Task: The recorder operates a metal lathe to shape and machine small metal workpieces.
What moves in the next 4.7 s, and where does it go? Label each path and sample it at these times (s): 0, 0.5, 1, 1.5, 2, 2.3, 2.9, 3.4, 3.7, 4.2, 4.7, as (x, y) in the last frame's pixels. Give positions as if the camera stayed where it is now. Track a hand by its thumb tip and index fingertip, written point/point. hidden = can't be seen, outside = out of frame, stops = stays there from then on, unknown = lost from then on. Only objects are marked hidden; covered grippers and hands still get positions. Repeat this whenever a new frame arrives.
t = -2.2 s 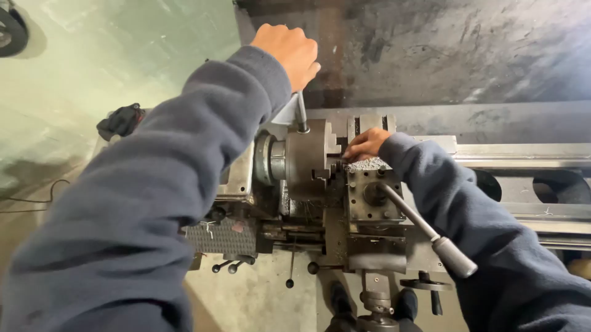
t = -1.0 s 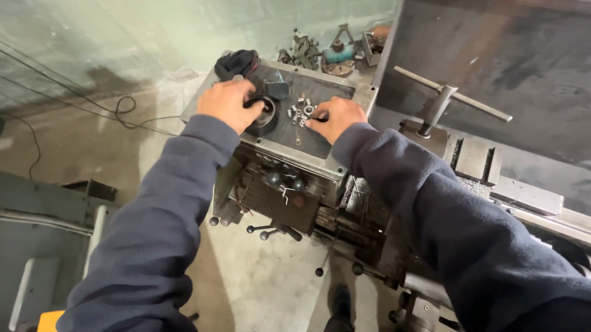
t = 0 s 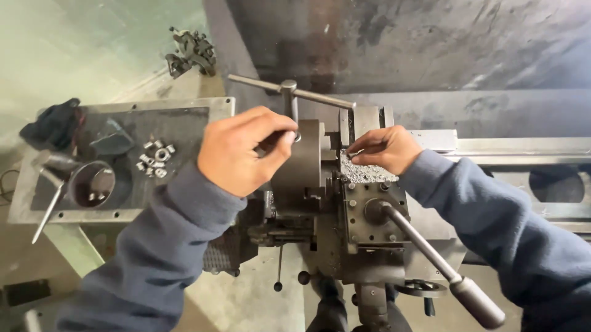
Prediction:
T-handle steel chuck key: (289, 93) (290, 93) (288, 94) (279, 97) (283, 96) (279, 102) (290, 96) (296, 88) (291, 101) (292, 186) (290, 180)
round three-jaw lathe chuck: (300, 161) (300, 161) (300, 161) (300, 161) (300, 161) (300, 161) (298, 176) (306, 178) (298, 175) (293, 164) (291, 167)
small metal bushing: (349, 155) (335, 164) (333, 165) (333, 166) (334, 165) (334, 166) (336, 166) (337, 166) (338, 165) hidden hidden
thin dark metal rod: (356, 152) (326, 163) (324, 164) (325, 165) (326, 165) (325, 166) hidden hidden hidden hidden hidden
left hand: (290, 134)/(292, 126) (302, 63)/(294, 58) (302, 86)/(306, 48) (281, 95)/(290, 77) (287, 106)/(291, 86) (271, 103)/(306, 87) (309, 99)/(297, 92) (300, 90)/(294, 90) (297, 108)/(289, 99) (297, 203)/(293, 188) (300, 201)/(298, 180)
right hand: (356, 160)/(350, 151) (340, 168)/(338, 165) (340, 170)/(337, 167) (341, 169)/(337, 166) (342, 169)/(339, 166) (351, 158)/(345, 157) (353, 170)/(344, 165) (341, 175)/(338, 166) (343, 172)/(341, 166) (351, 169)/(342, 166) (362, 150)/(347, 150)

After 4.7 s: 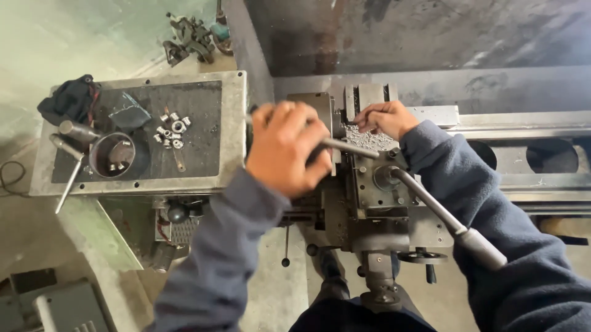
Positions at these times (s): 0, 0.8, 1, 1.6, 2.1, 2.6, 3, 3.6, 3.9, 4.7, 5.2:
T-handle steel chuck key: (312, 137) (306, 38) (307, 65) (311, 80) (307, 40) (303, 49) (304, 42) (305, 137) (298, 128) (299, 120) (302, 117)
left hand: (324, 151)/(323, 130) (313, 42)/(311, 43) (311, 59)/(311, 67) (318, 72)/(320, 68) (335, 42)/(314, 42) (316, 28)/(309, 45) (318, 55)/(312, 33) (292, 161)/(289, 128) (282, 119)/(305, 107) (311, 113)/(308, 116) (277, 240)/(282, 234)
right hand: (370, 120)/(356, 121) (417, 134)/(403, 134) (419, 135)/(405, 134) (415, 138)/(400, 142) (417, 145)/(403, 142) (425, 148)/(408, 146) (419, 147)/(406, 144) (425, 149)/(409, 143) (422, 149)/(408, 147) (322, 159)/(258, 86) (280, 113)/(285, 110)

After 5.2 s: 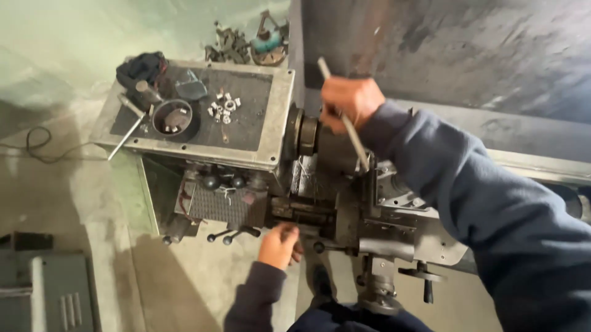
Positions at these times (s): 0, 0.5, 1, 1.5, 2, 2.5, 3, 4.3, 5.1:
T-handle steel chuck key: (344, 114) (523, 33) outside (311, 267) (271, 96) (273, 108) stops
cross-slide handwheel: (377, 305) (377, 305) (377, 305) (379, 298) (381, 290) (378, 288) (373, 290) (376, 293) (375, 288)
thin lever with black ball knob: (288, 257) (283, 258) (287, 248) (294, 244) (304, 239) stops
left hand: (294, 231)/(298, 228) (292, 256)/(285, 251) (293, 246)/(286, 244) (289, 274)/(292, 242) (256, 97)/(254, 90) (330, 252)/(328, 256) (361, 285)/(362, 299) (366, 291)/(375, 283) (385, 296)/(380, 285)
right hand: (328, 105)/(333, 102) (462, 11)/(458, 24) outside (281, 270)/(297, 262) (364, 307)/(365, 302) (387, 296)/(406, 313) (416, 306)/(418, 326) (389, 298)/(388, 293) (392, 284)/(378, 289)

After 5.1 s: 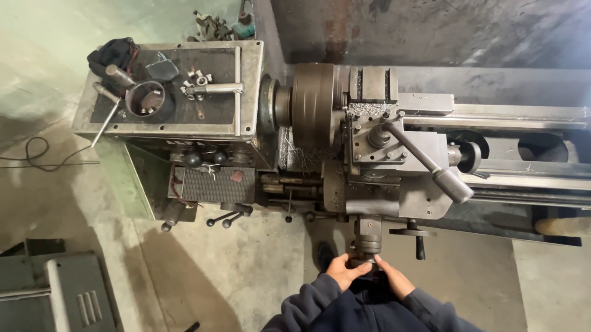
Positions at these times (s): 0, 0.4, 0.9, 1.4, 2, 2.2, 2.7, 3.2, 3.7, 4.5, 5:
cross-slide handwheel: (366, 261) (365, 264) (369, 266) (363, 266) (363, 266) (365, 267) (363, 268) (369, 269) (364, 268) (370, 269) (371, 276)
left hand: (368, 265)/(365, 256) (374, 268)/(364, 257) (363, 267)/(367, 256) (371, 271)/(361, 256) (355, 268)/(365, 257) (362, 271)/(367, 259) (362, 273)/(366, 261) (359, 273)/(369, 259) (370, 277)/(341, 254) (344, 263)/(347, 260) (342, 262)/(344, 264)
right hand: (379, 255)/(367, 262) (378, 258)/(364, 263) (381, 260)/(362, 263) (376, 260)/(364, 264) (376, 261)/(360, 268) (379, 263)/(360, 269) (376, 263)/(360, 276) (383, 262)/(354, 268) (385, 264)/(368, 275) (368, 279)/(356, 283) (381, 280)/(370, 282)

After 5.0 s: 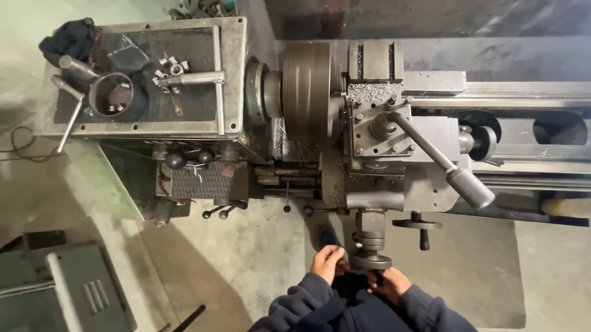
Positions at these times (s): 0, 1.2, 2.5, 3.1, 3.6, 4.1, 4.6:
T-handle steel chuck key: (213, 77) (213, 77) (213, 77) (213, 77) (213, 77) (207, 68) (189, 42)
cross-slide handwheel: (370, 262) (364, 264) (364, 256) (365, 251) (371, 253) (370, 254) (381, 250)
thin lever with black ball knob: (286, 208) (286, 208) (286, 208) (284, 202) (286, 212) (286, 224) (286, 224)
left hand: (341, 250)/(343, 252) (328, 238)/(330, 239) (280, 227)/(282, 226) (292, 203)/(275, 194) (295, 211)/(287, 203) (231, 81)/(204, 69) (205, 55)/(189, 45)
right hand: (381, 266)/(370, 268) (372, 266)/(366, 275) (369, 267)/(370, 280) (359, 265)/(360, 275) (363, 262)/(361, 275) (363, 267)/(359, 267) (418, 275)/(416, 274)

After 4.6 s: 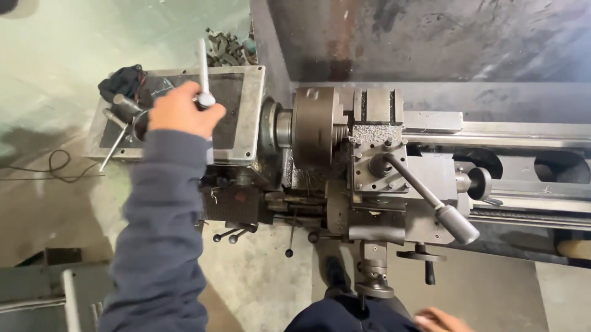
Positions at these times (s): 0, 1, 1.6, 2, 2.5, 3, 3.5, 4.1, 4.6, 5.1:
T-handle steel chuck key: (205, 100) (311, 51) (321, 50) (312, 81) (307, 81) (314, 82) (311, 76) (287, 76) stops
small metal bushing: (337, 133) (337, 133) (345, 132) (343, 132) (345, 131) (346, 131) (337, 140) (313, 163) hidden hidden
thin dark metal rod: hidden hidden (341, 129) (338, 131) (340, 130) (341, 130) (347, 128) (315, 164) (306, 177) (304, 186)
left hand: (220, 105)/(208, 96) (319, 65)/(315, 62) (325, 57)/(317, 55) (324, 78)/(305, 77) (309, 54)/(286, 59) (303, 69)/(351, 93) (335, 55)/(290, 53) (294, 173)/(301, 159) (167, 113)/(156, 107) (219, 109)/(216, 102)
right hand: (420, 316)/(419, 316) (377, 122)/(373, 122) (350, 138)/(350, 138) (348, 132)/(349, 135) (349, 131)/(350, 134) (349, 131)/(350, 134) (367, 122)/(367, 122) (323, 171)/(314, 156) (309, 184)/(301, 176) (304, 190)/(304, 184)

